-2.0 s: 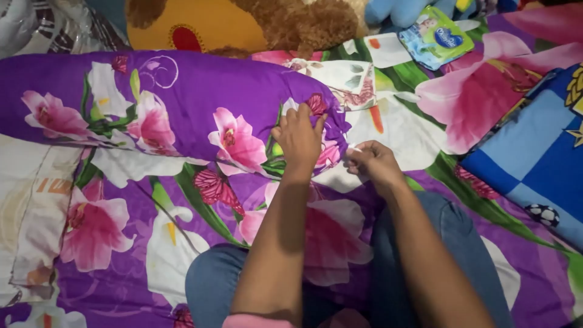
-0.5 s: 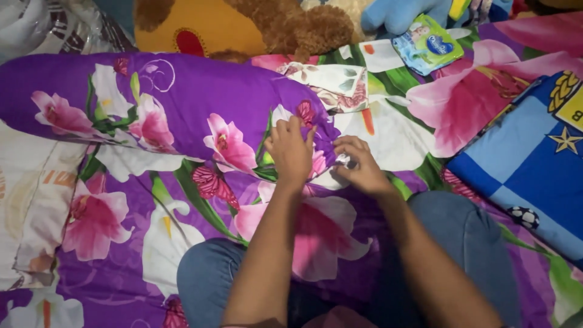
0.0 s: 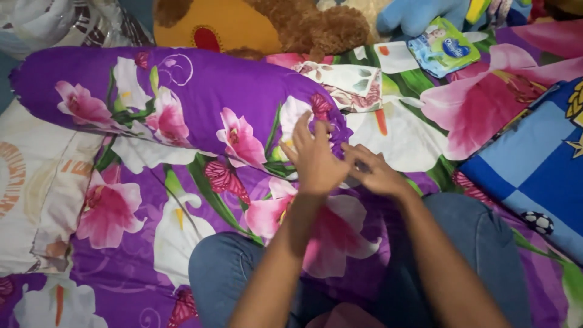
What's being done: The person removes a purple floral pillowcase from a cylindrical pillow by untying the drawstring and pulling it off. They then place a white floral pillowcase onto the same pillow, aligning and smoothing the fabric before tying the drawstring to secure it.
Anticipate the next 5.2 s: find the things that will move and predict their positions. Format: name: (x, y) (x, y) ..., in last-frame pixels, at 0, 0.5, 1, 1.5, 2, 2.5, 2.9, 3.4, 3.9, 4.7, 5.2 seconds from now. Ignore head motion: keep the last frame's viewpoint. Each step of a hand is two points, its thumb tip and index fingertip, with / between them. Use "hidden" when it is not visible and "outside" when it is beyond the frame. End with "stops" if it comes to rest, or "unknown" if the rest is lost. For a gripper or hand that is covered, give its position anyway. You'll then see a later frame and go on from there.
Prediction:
left hand: (346, 150)/(330, 135) (326, 159)/(320, 144) (328, 167)/(325, 158) (323, 158)/(316, 142) (318, 155)/(311, 146) (291, 168)/(288, 166) (305, 152)/(308, 145) (292, 142)/(285, 123) (260, 157)/(260, 162) (334, 166)/(334, 158) (339, 161)/(341, 157)
right hand: (345, 169)/(340, 160) (345, 166)/(328, 155) (340, 163)/(336, 158) (339, 177)/(342, 168) (348, 165)/(356, 170) (350, 146)/(355, 157) (335, 164)/(325, 160) (328, 170)/(345, 144) (358, 141)/(360, 146) (357, 155)/(360, 157) (388, 143)/(379, 135)

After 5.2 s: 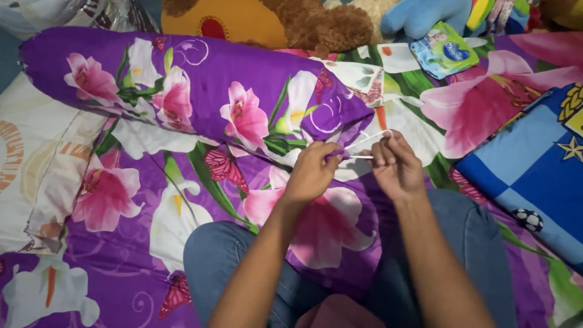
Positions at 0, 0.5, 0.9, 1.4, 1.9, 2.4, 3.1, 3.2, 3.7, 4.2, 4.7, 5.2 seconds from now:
purple floral pillowcase: (196, 89) (199, 89) (194, 88) (194, 94) (178, 94) (159, 98) (167, 92) (171, 88) (174, 87) (188, 100) (173, 108) (179, 115)
white cylindrical pillow: (327, 133) (327, 133) (327, 133) (310, 136) (280, 142) (249, 175) (264, 119) (278, 113) (278, 116) (280, 139) (298, 142) (296, 148)
left hand: (341, 155)/(344, 151) (329, 144)/(328, 126) (321, 98)/(319, 84) (279, 126)/(278, 120) (264, 142)/(281, 131) (226, 129)/(240, 119) (250, 161)/(228, 136) (254, 150)/(240, 127) (274, 129)/(265, 126) (262, 110)/(250, 86) (222, 102)/(231, 91) (280, 96)/(286, 98)
right hand: (391, 139)/(382, 131) (358, 142)/(351, 137) (324, 164)/(341, 132) (360, 111)/(359, 126) (324, 104)/(329, 88) (293, 152)/(289, 136) (282, 165)/(294, 142) (277, 184)/(288, 161) (293, 127)/(311, 130) (327, 164)/(343, 170) (373, 195)/(379, 200) (304, 146)/(317, 99)

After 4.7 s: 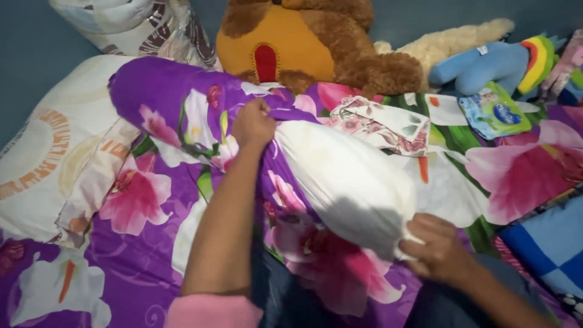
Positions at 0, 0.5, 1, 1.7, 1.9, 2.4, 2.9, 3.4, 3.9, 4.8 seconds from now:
purple floral pillowcase: (214, 123) (219, 132) (228, 123) (234, 115) (238, 122) (251, 124) (232, 133) (274, 142) (284, 158) (247, 186)
white cylindrical pillow: (346, 187) (358, 194) (376, 181) (391, 156) (413, 158) (418, 175) (420, 195) (453, 152) (491, 165) (449, 190)
left hand: (261, 124)/(271, 115) (320, 128)/(324, 130) (314, 133)/(317, 129) (301, 171)/(305, 160) (269, 174)/(279, 151) (306, 186)/(303, 168) (339, 126)/(344, 123) (300, 170)/(298, 157) (368, 171)/(369, 149) (337, 162)/(324, 133)
right hand: (402, 244)/(407, 249) (338, 182)/(356, 136) (384, 145)/(388, 134) (366, 190)/(371, 166) (452, 175)/(450, 177) (397, 123)/(417, 98) (368, 182)/(386, 173) (477, 204)/(469, 179) (368, 199)/(388, 177) (347, 179)/(364, 163)

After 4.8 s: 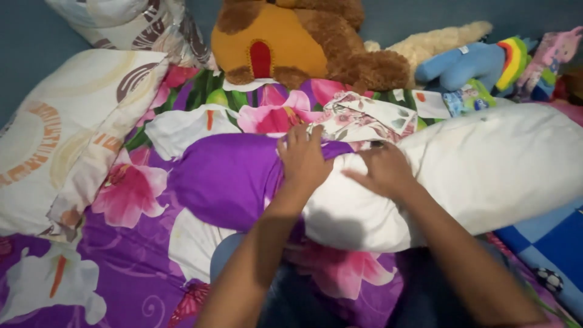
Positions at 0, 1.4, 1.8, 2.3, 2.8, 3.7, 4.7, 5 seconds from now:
purple floral pillowcase: (244, 180) (285, 164) (289, 168) (292, 173) (274, 173) (378, 199) (383, 208) (382, 206)
white cylindrical pillow: (437, 182) (453, 163) (446, 168) (426, 160) (432, 115) stops
left hand: (332, 156)/(320, 129) (277, 135)/(274, 128) (324, 106)/(313, 117) (271, 131)/(265, 130) (273, 163)/(280, 162) (352, 242)/(361, 231) (351, 213)/(357, 202) (351, 217)/(355, 193)
right hand: (343, 171)/(358, 157) (386, 195)/(390, 187) (346, 137)/(356, 124) (382, 121)/(400, 120) (332, 136)/(335, 113) (380, 208)/(376, 202) (429, 176)/(432, 180) (434, 175)/(447, 172)

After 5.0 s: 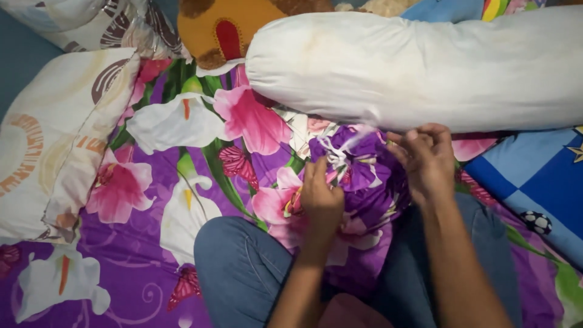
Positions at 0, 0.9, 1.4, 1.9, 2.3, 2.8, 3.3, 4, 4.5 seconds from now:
left hand: (332, 186)/(332, 162) (365, 173)/(353, 172) (347, 174)/(348, 172) (351, 179)/(351, 170) (342, 172)/(340, 179) (321, 163)/(332, 168) (304, 170)/(302, 151) (240, 155)/(253, 170) (347, 182)/(309, 164)
right hand: (408, 133)/(421, 128) (375, 149)/(370, 151) (353, 173)/(352, 162) (374, 152)/(369, 153) (359, 177)/(368, 156) (366, 160)/(383, 145) (375, 165)/(382, 148) (386, 161)/(404, 140) (379, 135)/(363, 131)

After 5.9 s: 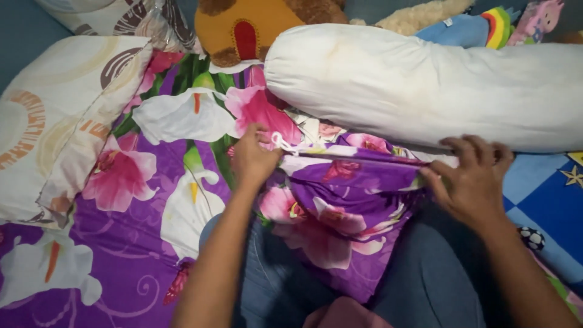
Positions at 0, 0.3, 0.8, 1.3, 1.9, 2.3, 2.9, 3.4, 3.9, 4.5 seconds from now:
purple floral pillowcase: (351, 179) (379, 172) (367, 181) (530, 214) outside outside outside hidden hidden hidden
white cylindrical pillow: (432, 89) (432, 89) (432, 89) (432, 89) (432, 89) (432, 89) (432, 89) (402, 86) (277, 152) (271, 136)
white floral pillowcase: (314, 128) (314, 128) (314, 128) (314, 128) (314, 128) (314, 128) (314, 128) (314, 128) (314, 128) (338, 84)
left hand: (279, 152)/(268, 132) (330, 179)/(324, 159) (327, 169)/(310, 155) (515, 161)/(516, 165) outside outside (440, 119)/(408, 148) (346, 64)/(318, 76) (272, 145)/(237, 135) (307, 147)/(297, 127)
right hand: (422, 170)/(431, 167) (442, 157)/(455, 144) (429, 193)/(418, 166) outside/(582, 207) outside outside (520, 160)/(516, 164) (492, 132)/(475, 137) (390, 106)/(387, 107) (350, 92)/(355, 89)

